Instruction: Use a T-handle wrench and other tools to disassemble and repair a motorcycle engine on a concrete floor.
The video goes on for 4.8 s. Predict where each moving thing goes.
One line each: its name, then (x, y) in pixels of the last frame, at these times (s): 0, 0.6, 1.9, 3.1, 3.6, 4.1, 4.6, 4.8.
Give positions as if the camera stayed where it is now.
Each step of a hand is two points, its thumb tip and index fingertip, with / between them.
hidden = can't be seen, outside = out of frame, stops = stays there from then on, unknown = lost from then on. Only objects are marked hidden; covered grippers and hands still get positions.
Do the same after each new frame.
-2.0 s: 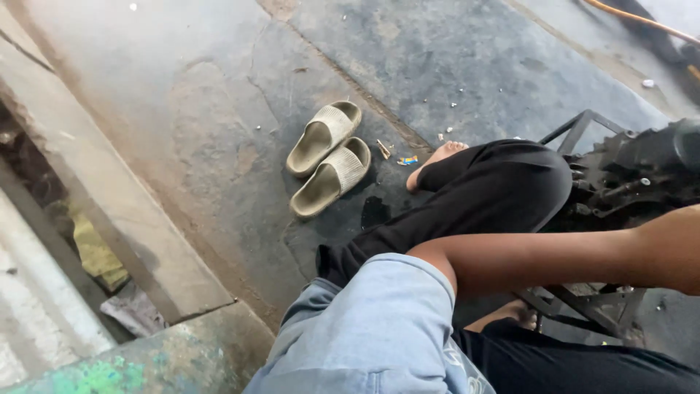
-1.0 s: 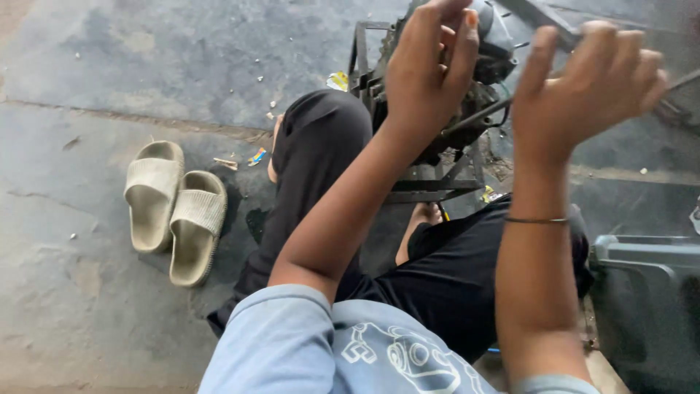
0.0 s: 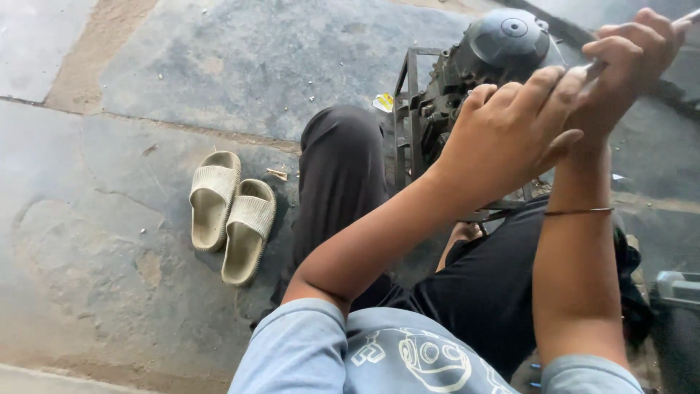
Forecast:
metal T-handle wrench: (591, 70) (561, 91) (577, 101) (554, 86) (542, 95) (570, 92) (562, 91) (561, 98)
left hand: (577, 133)/(576, 70) (527, 79)/(512, 51) (524, 142)/(535, 122) (515, 141)/(523, 119) (512, 129)/(511, 110) (513, 138)/(521, 121) stops
right hand: (563, 74)/(589, 52) (657, 59)/(583, 75) (593, 84)/(609, 63) (606, 70)/(552, 73) (585, 87)/(565, 80) (628, 55)/(573, 89) (555, 101)/(568, 75) (616, 102)/(559, 95)

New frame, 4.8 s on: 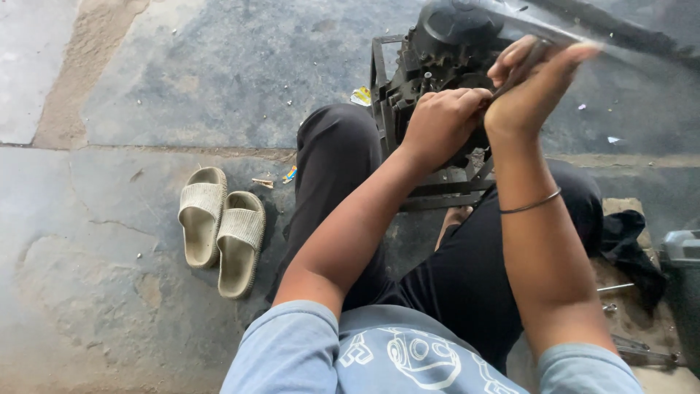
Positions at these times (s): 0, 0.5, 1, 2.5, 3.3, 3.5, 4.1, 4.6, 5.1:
metal T-handle wrench: (523, 68) (513, 70) (522, 68) (499, 43) (486, 54) (489, 48) (507, 46) (494, 61) (444, 76)
left hand: (479, 111)/(486, 95) (477, 113)/(488, 94) (481, 113)/(478, 102) (481, 97)/(477, 83) (475, 92)/(483, 71) (476, 94)/(474, 80) (491, 104)/(488, 72) (485, 100)/(480, 86) (468, 99)/(464, 93)
right hand: (573, 65)/(519, 66) (552, 20)/(521, 63) (569, 35)/(522, 61) (481, 47)/(489, 39) (493, 46)/(510, 17) (478, 60)/(498, 32) (505, 61)/(529, 22) (508, 71)/(531, 36) (452, 87)/(466, 51)

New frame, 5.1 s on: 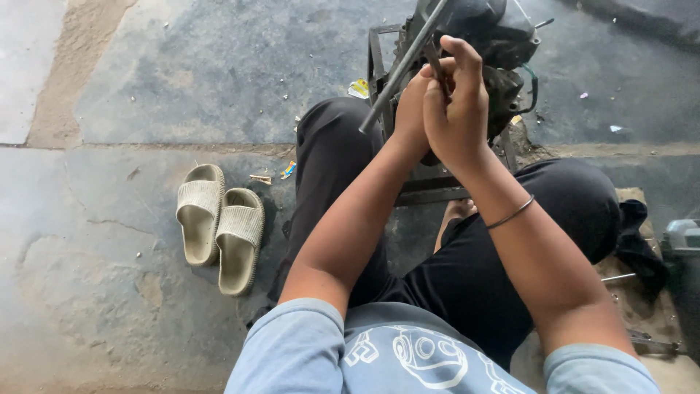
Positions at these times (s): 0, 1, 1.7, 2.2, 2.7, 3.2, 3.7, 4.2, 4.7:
metal T-handle wrench: (435, 66) (497, 41) (508, 49) (461, 49) (476, 37) (445, 65) (451, 65) (431, 76) (433, 74)
left hand: (460, 89)/(456, 83) (477, 88)/(476, 68) (484, 103)/(493, 77) (463, 76)/(468, 49) (456, 89)/(466, 64) (467, 81)/(464, 67) (462, 84)/(462, 72) (468, 91)/(471, 77) (467, 87)/(465, 69)
right hand: (444, 77)/(456, 39) (490, 65)/(490, 39) (494, 61)/(504, 23) (490, 52)/(478, 28) (482, 54)/(465, 41) (464, 67)/(453, 62) (458, 72)/(457, 61) (488, 60)/(481, 53) (451, 84)/(446, 73)

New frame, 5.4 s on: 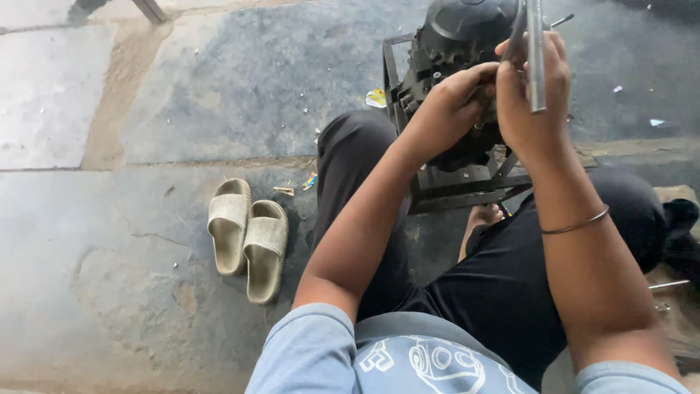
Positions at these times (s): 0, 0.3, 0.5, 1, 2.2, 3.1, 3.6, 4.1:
left hand: (491, 91)/(504, 62) (484, 95)/(498, 67) (486, 93)/(494, 72) (490, 83)/(483, 77) (496, 95)/(502, 61) (493, 95)/(497, 72) stops
right hand: (512, 61)/(506, 59) (504, 68)/(500, 60) (506, 69)/(497, 61) (500, 69)/(487, 63) (512, 67)/(499, 60) (515, 63)/(501, 62) (511, 67)/(495, 55) (520, 62)/(503, 49)

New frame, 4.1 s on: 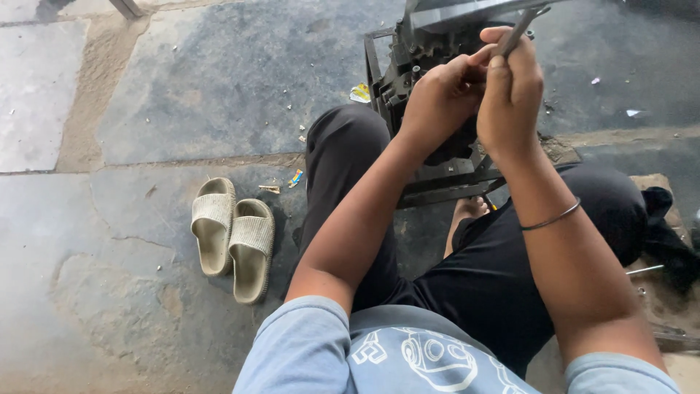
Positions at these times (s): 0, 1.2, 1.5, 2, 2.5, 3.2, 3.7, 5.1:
metal T-handle wrench: (509, 42) (515, 41) (510, 44) (467, 56) (472, 47) (469, 52) (462, 52) (482, 51)
left hand: (482, 85)/(482, 63) (480, 88)/(488, 59) (482, 91)/(486, 67) (478, 87)/(477, 66) (477, 90)/(472, 63) (470, 89)/(470, 54) (460, 90)/(458, 64) (467, 95)/(468, 85)
right hand: (501, 54)/(484, 42) (508, 54)/(492, 36) (506, 65)/(492, 39) (483, 64)/(480, 50) (469, 66)/(466, 56) (493, 65)/(491, 45) (482, 70)/(483, 52) (468, 69)/(473, 46)

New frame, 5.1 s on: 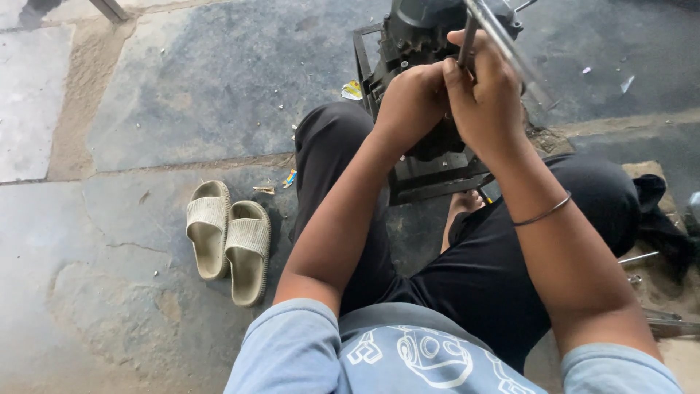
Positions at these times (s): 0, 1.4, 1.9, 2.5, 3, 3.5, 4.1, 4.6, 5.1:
metal T-handle wrench: (467, 46) (488, 66) (471, 82) (477, 62) (482, 43) (475, 41) (488, 25) (498, 16) (491, 23)
left hand: (455, 90)/(455, 80) (465, 106)/(471, 91) (465, 103)/(456, 83) (431, 81)/(416, 92) (429, 119)/(447, 128) (419, 124)/(438, 125) (420, 115)/(440, 120) (457, 110)/(454, 122) (475, 80)/(450, 80)
right hand: (453, 64)/(457, 41) (461, 56)/(462, 50) (457, 59)/(464, 61) (477, 66)/(483, 83) (485, 27)/(484, 20) (471, 30)/(475, 25) (465, 33)/(486, 33) (481, 15)/(490, 16) (468, 29)/(493, 31)

